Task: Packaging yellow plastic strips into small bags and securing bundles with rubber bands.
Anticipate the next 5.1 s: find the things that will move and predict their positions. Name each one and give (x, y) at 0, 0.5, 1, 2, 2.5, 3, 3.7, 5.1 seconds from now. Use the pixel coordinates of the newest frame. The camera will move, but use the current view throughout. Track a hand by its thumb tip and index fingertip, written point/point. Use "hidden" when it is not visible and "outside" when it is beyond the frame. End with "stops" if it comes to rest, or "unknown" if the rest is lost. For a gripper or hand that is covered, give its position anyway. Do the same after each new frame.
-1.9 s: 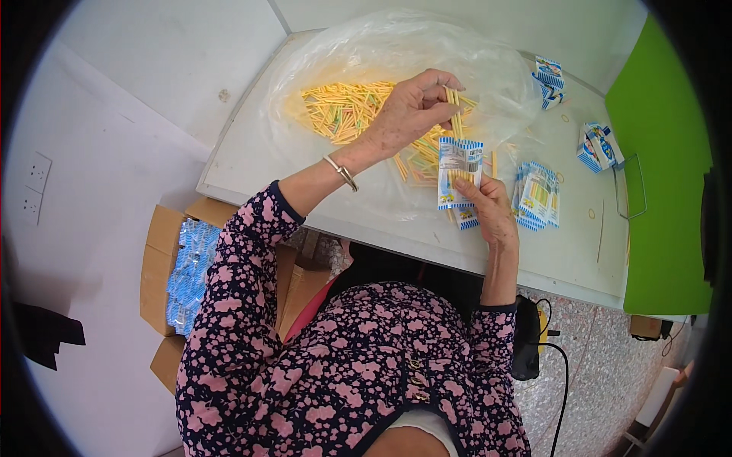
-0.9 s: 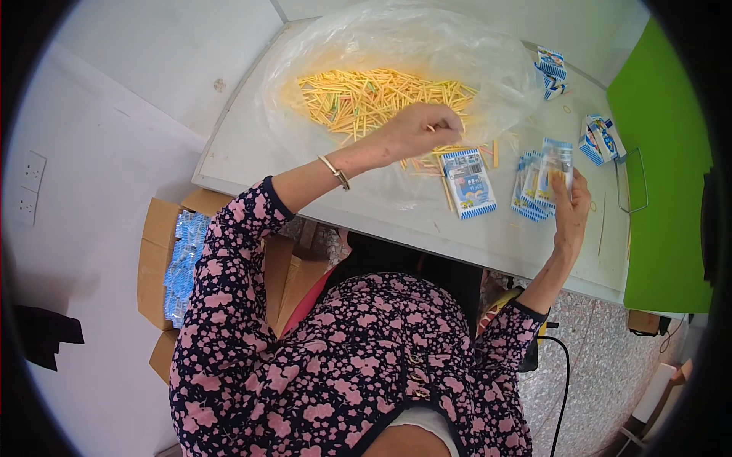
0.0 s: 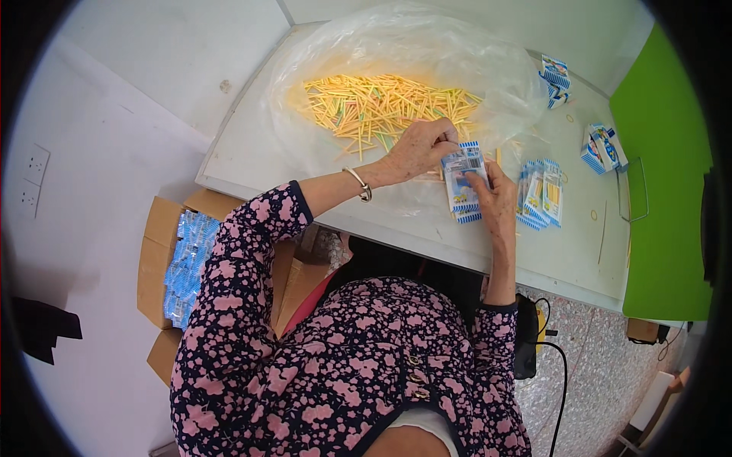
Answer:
small blue-and-white striped packet: (465, 174) (479, 174) (451, 185) (429, 186) stops
large clear plastic bag of yellow strips: (400, 98) (400, 98) (400, 98) (400, 98) (387, 96) (384, 97) (398, 78) (381, 97)
left hand: (455, 150)/(450, 143) (471, 162)/(474, 145) (447, 165)/(445, 160) (295, 134)/(306, 113) (279, 117)/(281, 105) (271, 107)/(270, 108) (306, 7)/(303, 9) (360, 111)/(361, 89)
right hand: (473, 175)/(477, 165) (486, 171)/(488, 162) (456, 183)/(454, 188) (439, 189)/(442, 201) (437, 187)/(447, 203) (433, 187)/(448, 203) (433, 188)/(447, 204) (434, 187)/(442, 202)

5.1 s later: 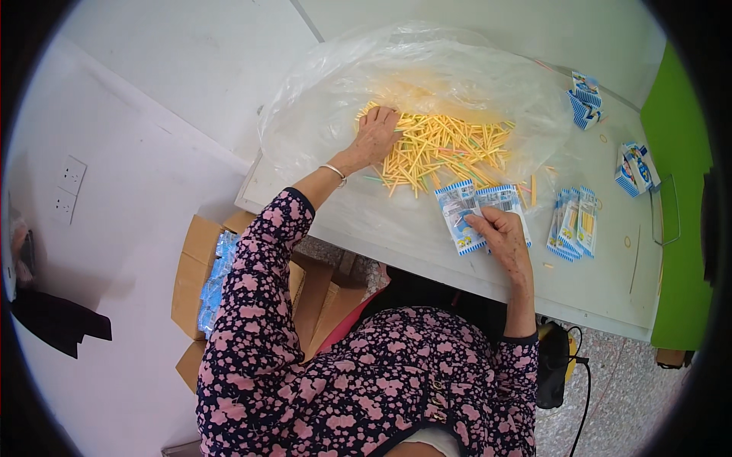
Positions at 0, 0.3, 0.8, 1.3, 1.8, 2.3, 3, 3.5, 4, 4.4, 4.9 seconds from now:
small blue-and-white striped packet: (462, 217) (462, 217) (478, 182) (482, 145) (483, 140) (479, 168) (473, 191) (478, 201) (481, 207) (482, 209) (474, 184)
bunch of yellow plastic strips: hidden (388, 116) (387, 117) (445, 140) (432, 129) (420, 119) (444, 117) (457, 136) (452, 150) (478, 192) (473, 186)
left hand: (398, 139)/(398, 116) (393, 127)/(392, 113) (393, 105)/(400, 112) (455, 127)/(459, 131) (441, 120)/(449, 123) (430, 109)/(437, 117) (452, 98)/(466, 114) (467, 118)/(478, 131) (460, 134)/(480, 149) (478, 160)/(490, 162) (463, 137)/(462, 115)
right hand: (470, 219)/(478, 233) (470, 217)/(477, 232) (481, 186)/(473, 187) (480, 144)/(468, 132) (487, 144)/(478, 135) (484, 170)/(477, 165) (480, 193)/(474, 197) (485, 205)/(478, 206) (487, 209)/(480, 210) (487, 209)/(480, 212) (481, 189)/(473, 188)

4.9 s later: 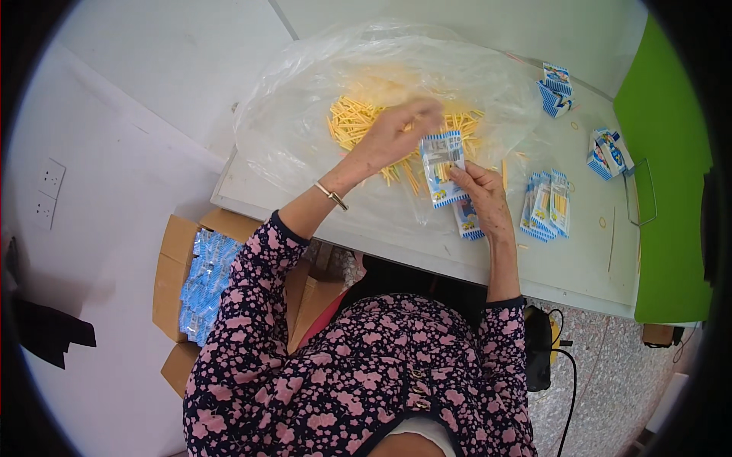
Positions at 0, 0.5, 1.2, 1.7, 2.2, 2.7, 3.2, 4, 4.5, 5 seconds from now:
small blue-and-white striped packet: (444, 168) (448, 167) (456, 185) (472, 190) (566, 203) (560, 205) stops
small blue-and-white striped packet: (472, 208) (472, 208) (472, 208) (472, 208) (472, 208) (467, 201) (459, 197) (425, 201) (409, 209) (409, 208)
bunch of yellow plastic strips: (444, 171) (447, 175) (455, 192) (470, 199) (565, 207) hidden hidden hidden hidden hidden
left hand: (432, 124)/(430, 103) (448, 158)/(460, 130) (466, 175)/(473, 154) (479, 181)/(486, 152) (464, 170)/(466, 149) (452, 154)/(452, 138) (469, 193)/(463, 169) (437, 183)/(436, 178) (343, 155)/(353, 123) (355, 134)/(365, 115)
right hand: (452, 173)/(444, 173) (453, 174)/(444, 168) (456, 188)/(450, 194) (472, 192)/(467, 198) (564, 202)/(564, 203) (472, 206)/(492, 196) (479, 194)/(483, 184) (450, 195)/(450, 199) (434, 207)/(436, 206) (434, 208)/(434, 206)

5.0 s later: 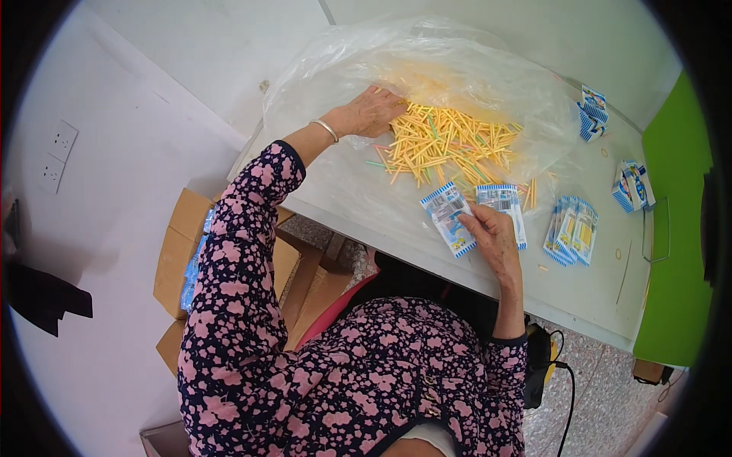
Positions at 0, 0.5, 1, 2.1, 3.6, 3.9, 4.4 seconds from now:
small blue-and-white striped packet: (451, 219) (456, 217) (465, 210) (495, 151) (500, 151) (496, 173) (506, 184)
bunch of yellow plastic strips: hidden hidden (389, 104) (436, 106) (452, 96) (472, 92) (496, 131)
left hand: (388, 128)/(400, 110) (376, 118)/(384, 112) (382, 109)/(391, 103) (445, 108)/(450, 115) (453, 76)/(463, 84) (475, 69)/(489, 87) (509, 122)/(517, 137)
right hand: (463, 217)/(463, 215) (467, 214)/(467, 217) (475, 208)/(473, 218) (494, 158)/(485, 151) (509, 153)/(504, 149) (504, 176)/(495, 177) (511, 185)/(499, 183)

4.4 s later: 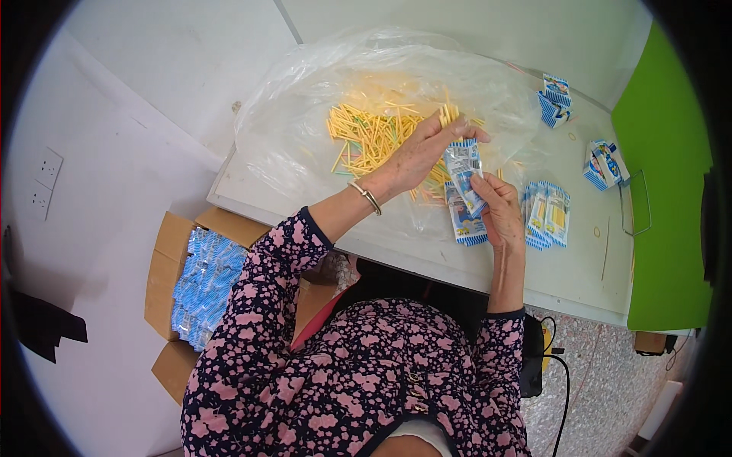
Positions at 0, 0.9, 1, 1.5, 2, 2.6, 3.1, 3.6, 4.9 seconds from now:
small blue-and-white striped packet: (468, 177) (464, 173) (464, 172) (464, 174) (484, 176) (559, 214) stops
small blue-and-white striped packet: (469, 213) (469, 213) (469, 213) (469, 213) (469, 213) (469, 213) (478, 207) (450, 190) (426, 209)
bunch of yellow plastic strips: (453, 128) (463, 178) (463, 177) (463, 179) (482, 182) hidden hidden hidden hidden
left hand: (463, 117)/(475, 132) (465, 157)/(473, 138) (466, 158)/(473, 138) (475, 161)/(477, 140) (477, 159)/(478, 142) (463, 158)/(463, 149) (464, 167)/(462, 157) (450, 171)/(442, 168) (335, 124)/(345, 117)
right hand: (475, 178)/(464, 178) (466, 181)/(458, 175) (466, 179)/(459, 175) (467, 182)/(460, 180) (489, 187)/(481, 181) (534, 207)/(550, 197) (482, 203)/(490, 198) (459, 193)/(461, 188) (441, 208)/(450, 217)

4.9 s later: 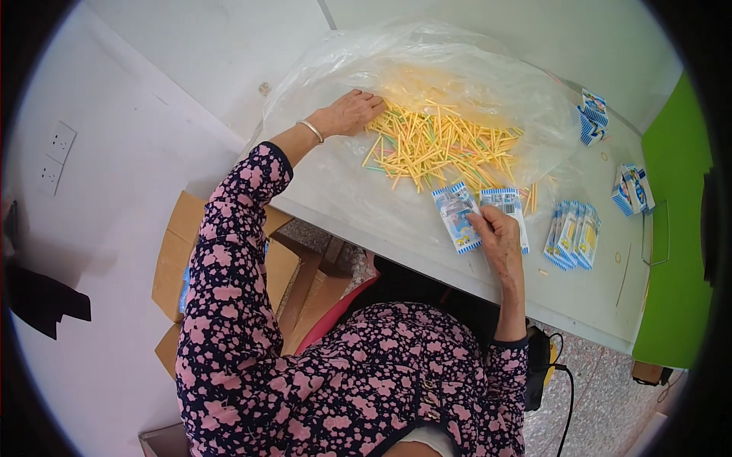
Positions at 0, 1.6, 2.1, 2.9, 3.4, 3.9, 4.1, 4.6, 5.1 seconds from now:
small blue-and-white striped packet: (460, 217) (506, 137) (505, 133) (494, 154) (485, 185) (490, 191) (489, 185) (488, 174) (497, 185)
bunch of yellow plastic strips: hidden (462, 133) (462, 133) (433, 102) (467, 109) (480, 135) (484, 182) (483, 177) (492, 187)
left hand: (367, 115)/(378, 109) (473, 128)/(479, 132) (472, 127)/(482, 134) (445, 94)/(456, 111) (479, 95)/(494, 119) (494, 139)/(506, 156) (492, 141)/(503, 138) (492, 153)/(500, 139) (502, 168)/(512, 150)
right hand: (473, 215)/(480, 226) (492, 141)/(483, 134) (497, 140)/(487, 132) (505, 158)/(496, 157) (492, 185)/(485, 191) (495, 189)/(486, 190) (495, 185)/(485, 185) (493, 180)/(483, 176) (488, 190)/(481, 187)

